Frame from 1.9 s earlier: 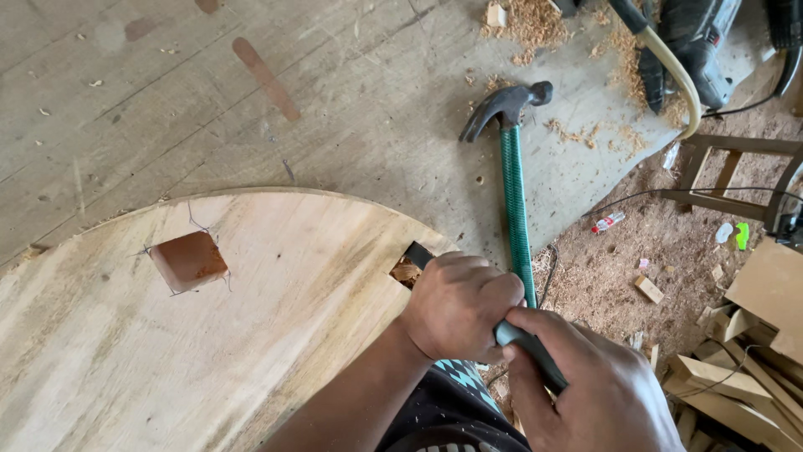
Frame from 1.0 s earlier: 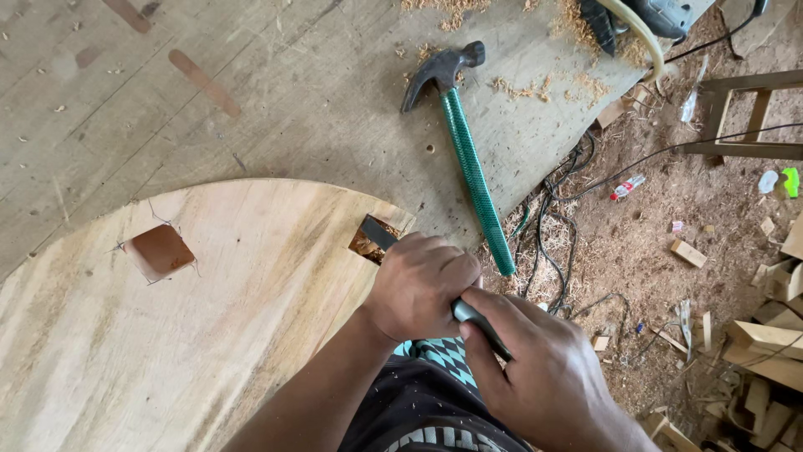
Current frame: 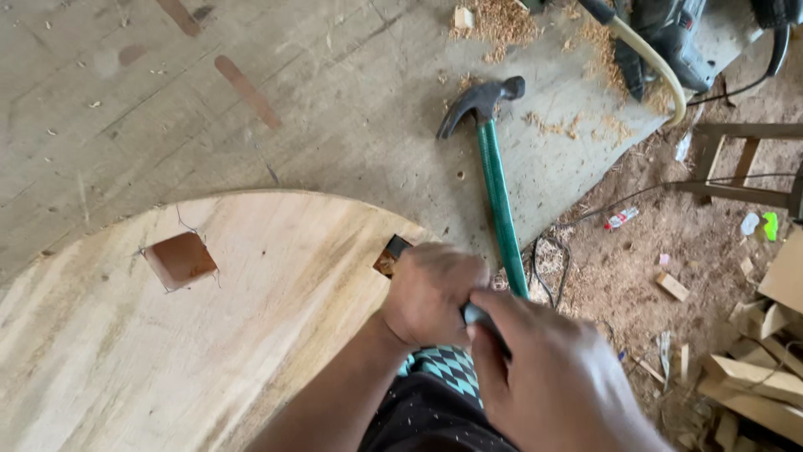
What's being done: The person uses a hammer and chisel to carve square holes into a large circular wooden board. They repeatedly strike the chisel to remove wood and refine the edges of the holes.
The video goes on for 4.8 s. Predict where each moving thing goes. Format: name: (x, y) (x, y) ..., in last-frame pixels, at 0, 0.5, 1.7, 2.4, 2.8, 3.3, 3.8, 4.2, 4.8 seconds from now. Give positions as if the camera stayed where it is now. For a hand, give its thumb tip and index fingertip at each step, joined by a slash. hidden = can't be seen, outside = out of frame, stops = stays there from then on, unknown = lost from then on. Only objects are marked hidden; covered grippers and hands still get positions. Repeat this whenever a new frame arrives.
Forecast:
chisel with blue-grey handle: (472, 311) (473, 312) (477, 326) (476, 316) (477, 289) (477, 339) (482, 335) (466, 316) (448, 276)
left hand: (503, 291)/(471, 283) (473, 322)/(467, 294) (504, 308)/(483, 302) (488, 322)/(481, 288) (502, 289)/(478, 268) (473, 358)/(473, 325) (488, 327)/(489, 306) (453, 319)/(478, 273) (335, 194)/(318, 166)
right hand: (462, 320)/(467, 298) (478, 331)/(478, 322) (482, 352)/(488, 319) (486, 341)/(492, 307) (482, 309)/(485, 293) (469, 364)/(477, 340) (483, 352)/(486, 313) (480, 352)/(481, 302) (470, 326)/(479, 296)

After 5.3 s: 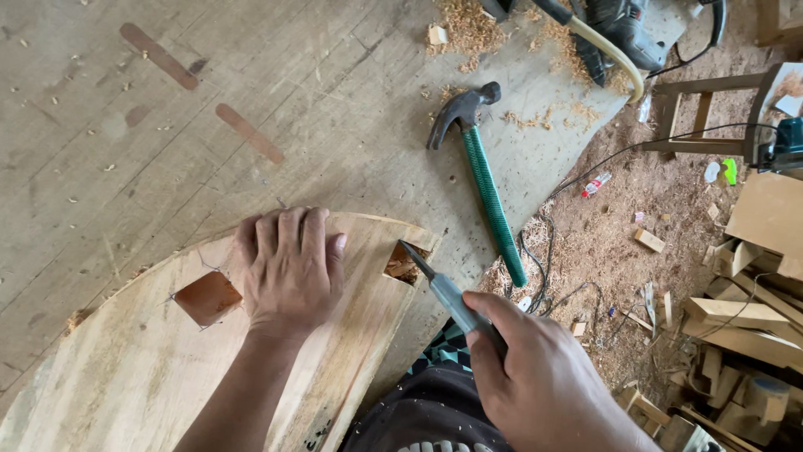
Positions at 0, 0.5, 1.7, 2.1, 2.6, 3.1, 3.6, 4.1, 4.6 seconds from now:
chisel with blue-grey handle: (452, 299) (445, 321) (522, 341) (527, 344) (497, 341) (501, 320) (517, 345) (497, 339) (498, 330)
rounded wooden board with square holes: (194, 364) (192, 372) (207, 437) (213, 440) (212, 429) (215, 419) (220, 422) (215, 420) (222, 418)
left hand: (341, 239)/(320, 211) (347, 235)/(321, 210) (482, 340)/(427, 275) (484, 326)/(426, 275) (467, 308)/(433, 274) (469, 312)/(428, 267) (487, 318)/(429, 261) (472, 309)/(428, 263) (469, 306)/(431, 268)
right hand: (476, 343)/(474, 312) (462, 387)/(457, 333) (560, 371)/(538, 336) (562, 372)/(540, 335) (534, 362)/(518, 326) (540, 337)/(527, 311) (554, 379)/(536, 337) (534, 369)/(521, 330) (523, 349)/(504, 320)

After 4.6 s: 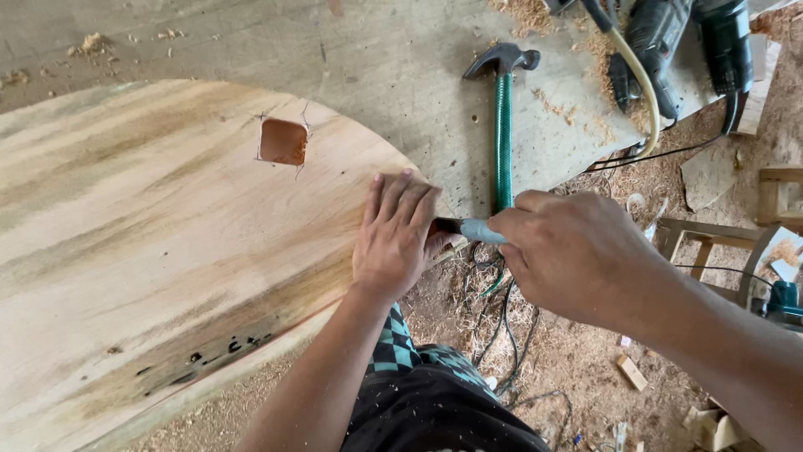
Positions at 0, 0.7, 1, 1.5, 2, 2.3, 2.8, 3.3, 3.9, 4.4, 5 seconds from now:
chisel with blue-grey handle: (484, 231) (556, 276) (569, 313) (548, 325) (542, 334) (530, 354) (508, 362) (514, 376) stops
rounded wooden board with square holes: (173, 239) (176, 241) (181, 238) (193, 249) (197, 241) (228, 195) stops
left hand: (455, 238)/(435, 184) (420, 230)/(419, 188) (437, 250)/(428, 180) (435, 264)/(432, 196) (432, 222)/(442, 186) (519, 356)/(544, 309) (522, 346)/(524, 332) (531, 339)/(527, 333) (534, 335)/(529, 332) (538, 338)/(529, 334) (543, 324)/(521, 323)
right hand: (504, 249)/(491, 230) (585, 317)/(576, 282) (594, 349)/(599, 316) (573, 361)/(573, 333) (570, 375)/(577, 348) (546, 387)/(550, 348) (513, 397)/(526, 361) (520, 415)/(533, 386) (523, 413)/(535, 382) (526, 408)/(537, 377) (523, 414)/(535, 383)

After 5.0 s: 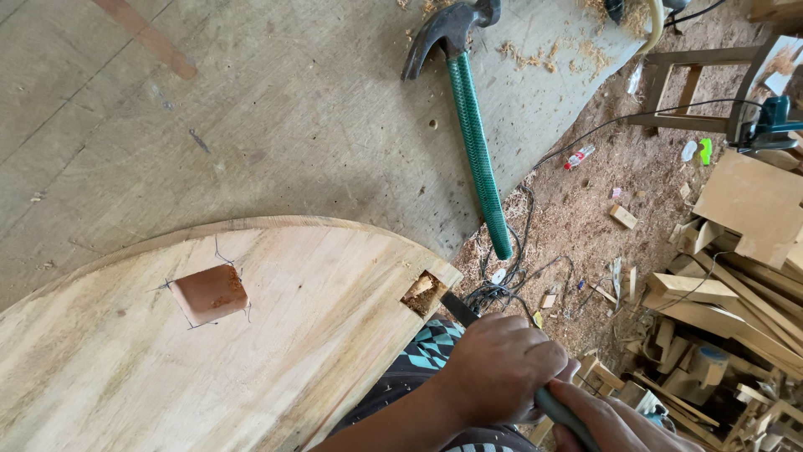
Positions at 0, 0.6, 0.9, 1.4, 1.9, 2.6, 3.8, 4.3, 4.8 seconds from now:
chisel with blue-grey handle: (542, 397) (537, 393) (536, 395) (554, 382) (536, 407) (538, 386) (475, 334) (598, 371) (593, 268)
rounded wooden board with square holes: (183, 364) (183, 364) (183, 364) (183, 364) (183, 364) (183, 364) (183, 364) (183, 364) (137, 410)
left hand: (570, 370)/(546, 372) (567, 362)/(536, 369) (564, 364)/(533, 370) (568, 361)/(547, 357) (553, 386)/(543, 389) (565, 365)/(539, 367) (573, 381)/(554, 386) (563, 408)/(593, 367) (162, 355)/(88, 376)
right hand: (554, 415)/(559, 377) (555, 398)/(553, 370) (543, 409)/(547, 379) (580, 385)/(578, 359) (555, 423)/(556, 387) (565, 390)/(553, 360) (577, 399)/(576, 371) (621, 384)/(609, 338) (680, 320)/(642, 267)

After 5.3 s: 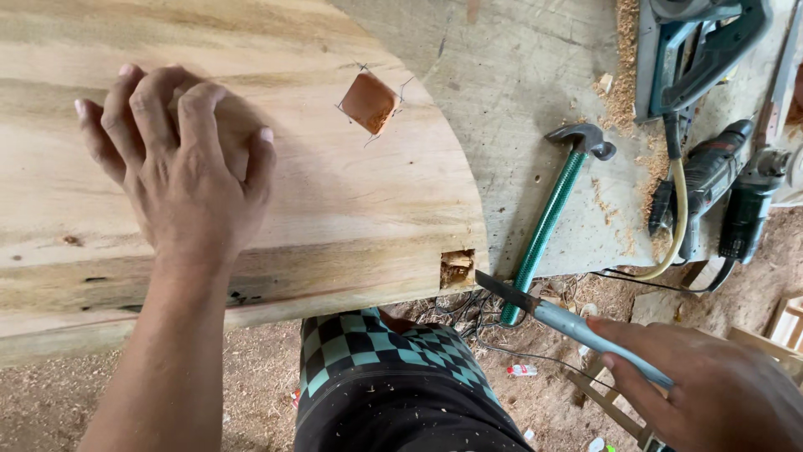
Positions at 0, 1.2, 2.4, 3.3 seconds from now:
chisel with blue-grey handle: (567, 324) (574, 291) (566, 314) (601, 298)
rounded wooden board with square holes: (207, 169) (189, 190) (195, 184) (195, 184)
left hand: (259, 137)/(210, 87) (278, 138)/(224, 94) (264, 135)/(220, 91) (270, 144)/(224, 103)
right hand: (613, 372)/(596, 331) (623, 326)/(603, 298) (620, 357)/(599, 312) (674, 336)/(659, 314)

